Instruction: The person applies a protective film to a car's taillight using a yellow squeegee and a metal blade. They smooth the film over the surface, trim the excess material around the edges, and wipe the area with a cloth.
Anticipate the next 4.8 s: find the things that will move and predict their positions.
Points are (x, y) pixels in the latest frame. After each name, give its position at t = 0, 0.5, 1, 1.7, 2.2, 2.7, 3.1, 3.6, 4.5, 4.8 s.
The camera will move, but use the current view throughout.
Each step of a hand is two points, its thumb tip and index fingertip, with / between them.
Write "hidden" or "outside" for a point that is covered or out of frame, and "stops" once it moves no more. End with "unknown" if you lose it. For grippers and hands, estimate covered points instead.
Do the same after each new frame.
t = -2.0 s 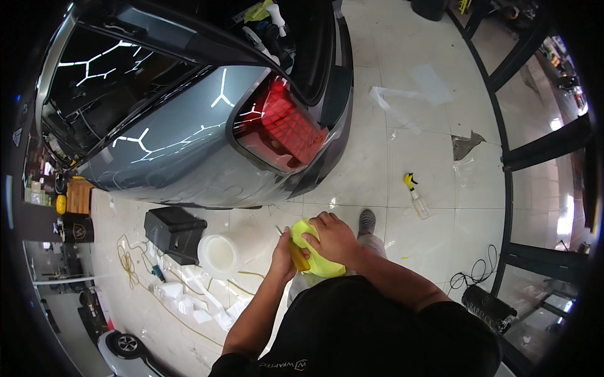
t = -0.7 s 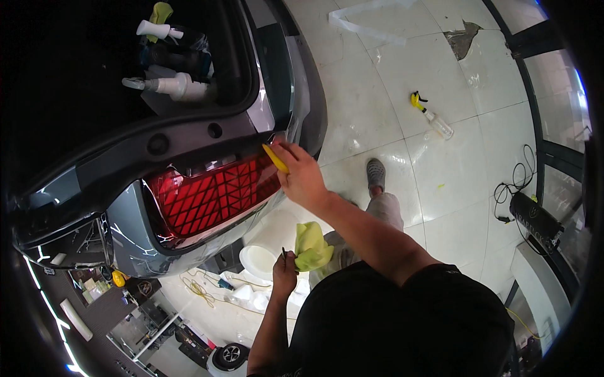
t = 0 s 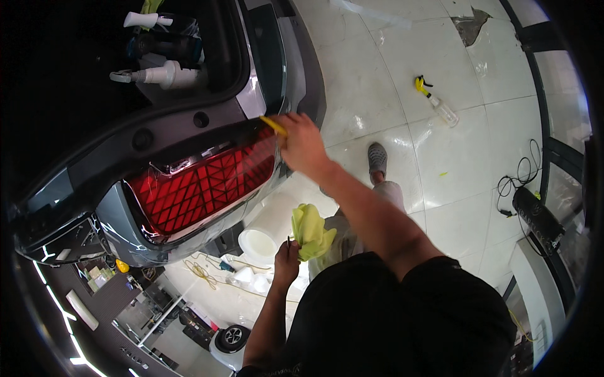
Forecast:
yellow squeegee: (274, 125) (271, 139) (272, 148) (269, 143) (274, 126) (265, 127) (271, 127) (278, 115) (401, 185) (401, 185)
yellow-green cloth: (311, 232) (322, 238) (319, 238) (313, 241) (313, 241) (314, 238) (315, 237) (317, 238) (328, 227) (328, 227)
slim metal knife: (289, 244) (297, 246) (295, 250) (291, 253) (292, 252) (292, 250) (292, 247) (298, 250) (314, 195) (308, 176)
left hand: (294, 241)/(298, 248) (303, 245)/(305, 253) (300, 249)/(302, 257) (297, 251)/(298, 260) (298, 250)/(299, 258) (299, 246)/(297, 254) (299, 245)/(298, 253) (304, 247)/(304, 255) (317, 194)/(321, 182) (303, 182)/(299, 164)
right hand: (280, 136)/(272, 123) (278, 141)/(269, 129) (274, 136)/(282, 125) (276, 148)/(275, 131) (281, 140)/(275, 121) (277, 135)/(273, 123) (280, 137)/(272, 123) (283, 124)/(281, 113) (358, 187)/(350, 176) (323, 176)/(317, 169)

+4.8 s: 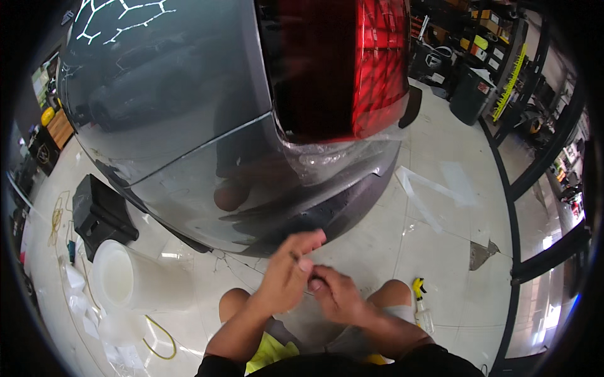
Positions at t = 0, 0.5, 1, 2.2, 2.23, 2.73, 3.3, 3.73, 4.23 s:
slim metal knife: (302, 263) (379, 216) (354, 180) (316, 154) (316, 155) (325, 149) (324, 147) stops
clear protective film: (335, 154) (335, 154) (341, 160) (338, 165) (338, 166) (342, 163) (334, 163) stops
left hand: (306, 255)/(315, 232) (326, 180)/(311, 169) (315, 169)/(311, 164) (297, 184)/(303, 169) stops
right hand: (315, 282)/(310, 270) (372, 234)/(368, 225) (348, 202)/(351, 198) (316, 192)/(321, 154) (316, 192)/(320, 154) (319, 188)/(324, 157) (318, 186)/(317, 164) stops

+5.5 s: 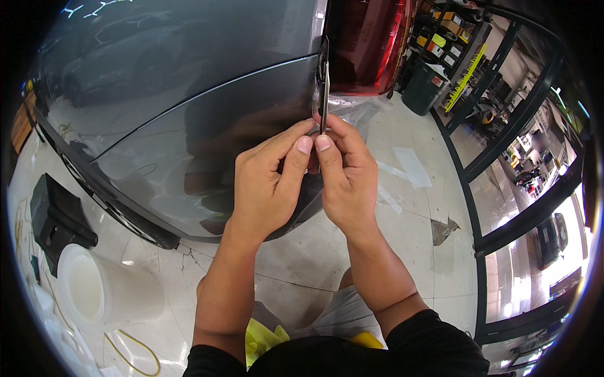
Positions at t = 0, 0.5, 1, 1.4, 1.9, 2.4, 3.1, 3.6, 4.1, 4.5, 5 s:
slim metal knife: (325, 102) (323, 104) (320, 110) (317, 118) (314, 124) (314, 129) (317, 133) (323, 130) (332, 125) (342, 114) (355, 110)
clear protective film: (346, 110) (349, 111) (348, 113) (347, 116) (347, 117) (347, 118) (346, 118) (344, 116) (339, 116) (334, 126) (341, 124)
left hand: (307, 140)/(311, 123) (306, 140)/(311, 125) (305, 140)/(311, 131) (301, 141)/(305, 134) (301, 143)/(304, 133) (304, 143)/(305, 132) (303, 145)/(303, 134) (312, 150)/(308, 138) (314, 150)/(310, 144) (312, 148)/(309, 148) (346, 147)/(331, 135)
right hand: (321, 138)/(319, 118) (321, 140)/(316, 121) (319, 147)/(314, 125) (316, 150)/(311, 131) (317, 156)/(312, 138) (319, 158)/(313, 139) (327, 158)/(324, 142) (336, 156)/(331, 142) (351, 150)/(348, 137) (371, 139)/(367, 124) (384, 136)/(383, 121)

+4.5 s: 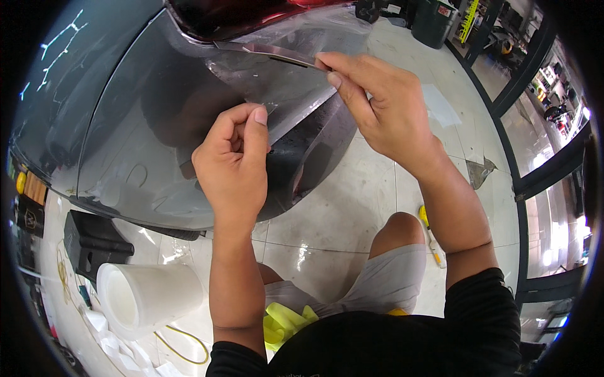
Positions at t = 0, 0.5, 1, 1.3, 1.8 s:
slim metal knife: (283, 57) (295, 45) (299, 41) (304, 38) (316, 37)
left hand: (259, 112)/(261, 112) (299, 98)/(286, 86) (311, 80)/(301, 76) (288, 81)/(300, 86) (288, 101)/(299, 104)
right hand: (337, 76)/(323, 58) (354, 68)/(345, 48) (363, 59)/(345, 37) (368, 55)/(351, 32) (385, 57)/(362, 33)

